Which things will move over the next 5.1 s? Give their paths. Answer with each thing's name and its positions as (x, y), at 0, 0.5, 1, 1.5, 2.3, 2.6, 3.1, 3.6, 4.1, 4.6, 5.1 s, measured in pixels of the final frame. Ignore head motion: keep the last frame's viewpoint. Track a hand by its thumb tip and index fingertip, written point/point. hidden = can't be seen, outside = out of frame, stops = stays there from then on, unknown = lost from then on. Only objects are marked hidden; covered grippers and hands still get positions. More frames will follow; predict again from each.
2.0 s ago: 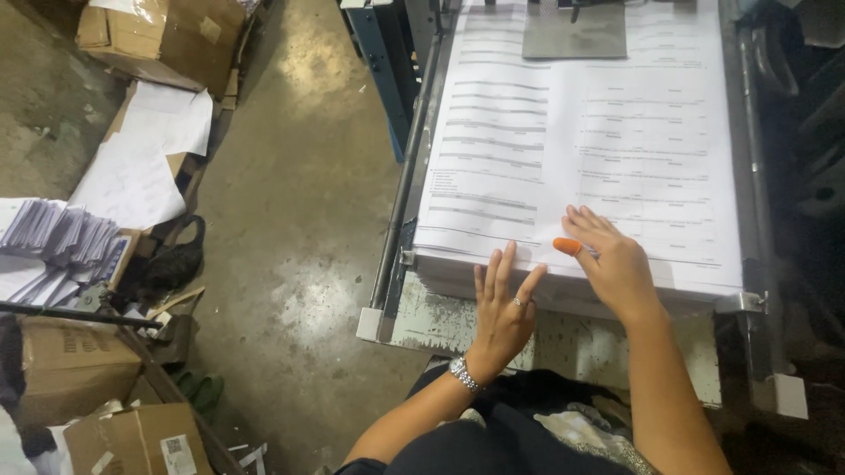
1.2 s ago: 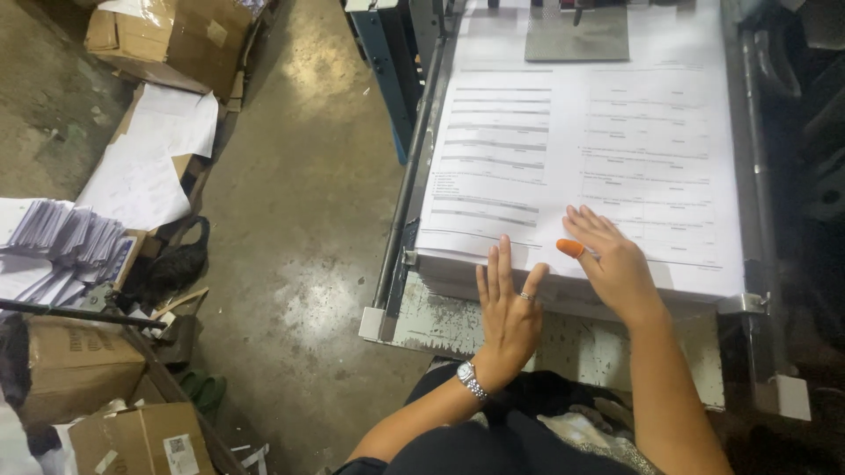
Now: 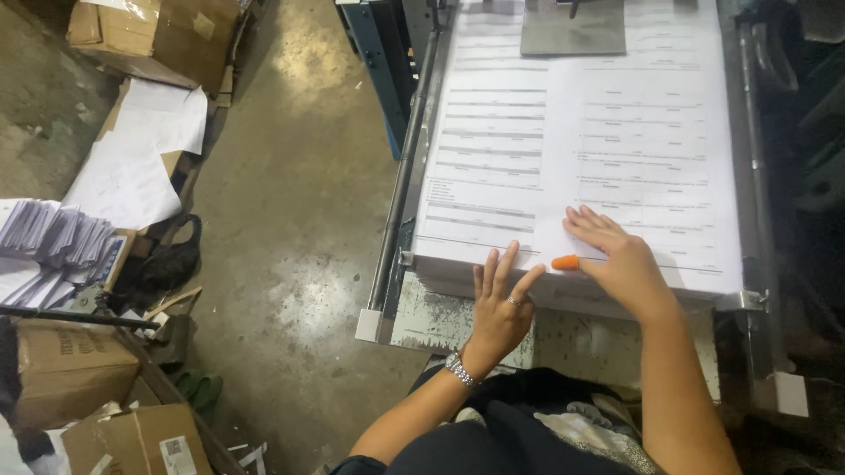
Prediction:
right hand: (558, 264)/(562, 223) (563, 257)/(560, 224) (572, 262)/(565, 222) (575, 242)/(561, 223) (584, 243)/(565, 222) (572, 260)/(564, 229) (570, 257)/(562, 229) (575, 256)/(562, 232) (578, 244)/(566, 229) (577, 246)/(561, 228) (566, 263)/(558, 238)

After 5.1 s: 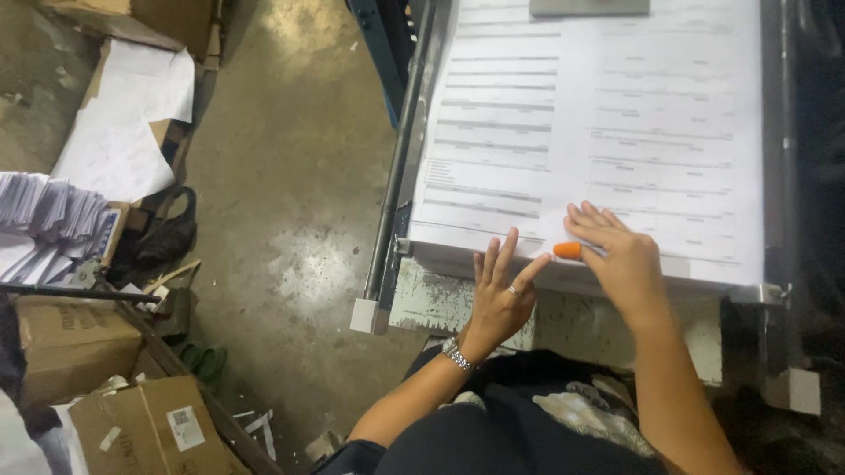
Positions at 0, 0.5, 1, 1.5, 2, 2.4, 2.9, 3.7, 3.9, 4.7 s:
right hand: (569, 247)/(562, 221) (579, 239)/(564, 218) (580, 222)/(566, 213) (572, 244)/(564, 214) (584, 222)/(566, 213) (572, 236)/(558, 218) (571, 241)/(559, 222) (575, 232)/(560, 222) (579, 226)/(561, 214) (571, 241)/(559, 216)

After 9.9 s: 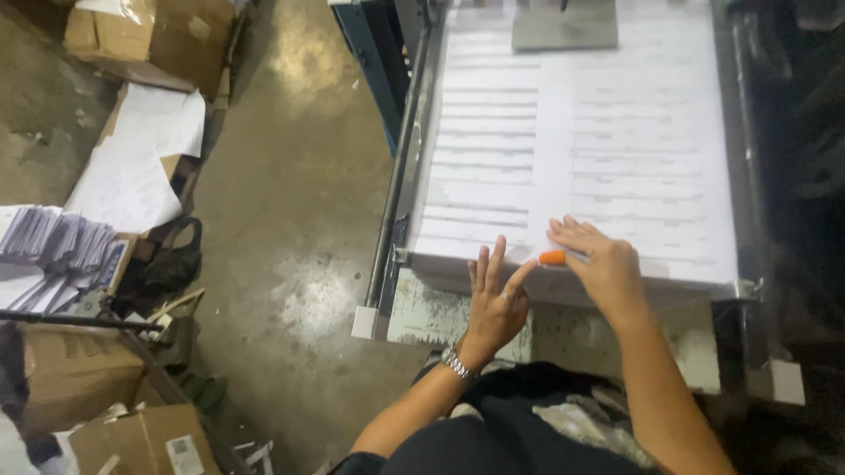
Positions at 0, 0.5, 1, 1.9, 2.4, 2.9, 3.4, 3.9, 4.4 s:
right hand: (557, 252)/(546, 231) (550, 244)/(548, 215) (552, 241)/(546, 220) (557, 242)/(545, 223) (554, 240)/(546, 221) (562, 234)/(547, 222) (558, 238)/(552, 226) (551, 250)/(548, 224) (558, 234)/(548, 222)

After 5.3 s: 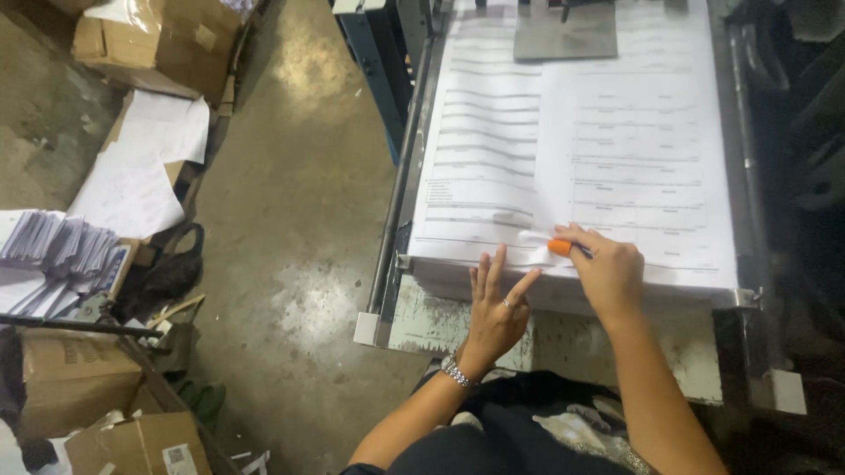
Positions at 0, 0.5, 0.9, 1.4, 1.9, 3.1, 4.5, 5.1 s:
right hand: (565, 245)/(551, 237) (562, 253)/(549, 240) (554, 261)/(549, 236) (566, 240)/(553, 232) (559, 248)/(550, 235) (559, 263)/(548, 234) stops

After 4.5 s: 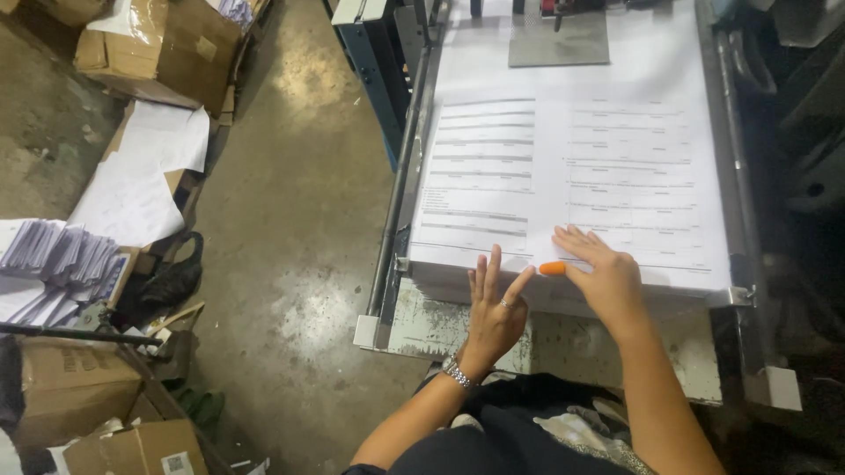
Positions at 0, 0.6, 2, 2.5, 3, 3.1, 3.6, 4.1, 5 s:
right hand: (555, 264)/(552, 238) (557, 263)/(552, 237) (562, 259)/(551, 241) (559, 265)/(549, 229) (633, 230)/(640, 213) (641, 220)/(644, 201) (714, 304)/(723, 283) (676, 327)/(676, 305) (685, 310)/(670, 307)

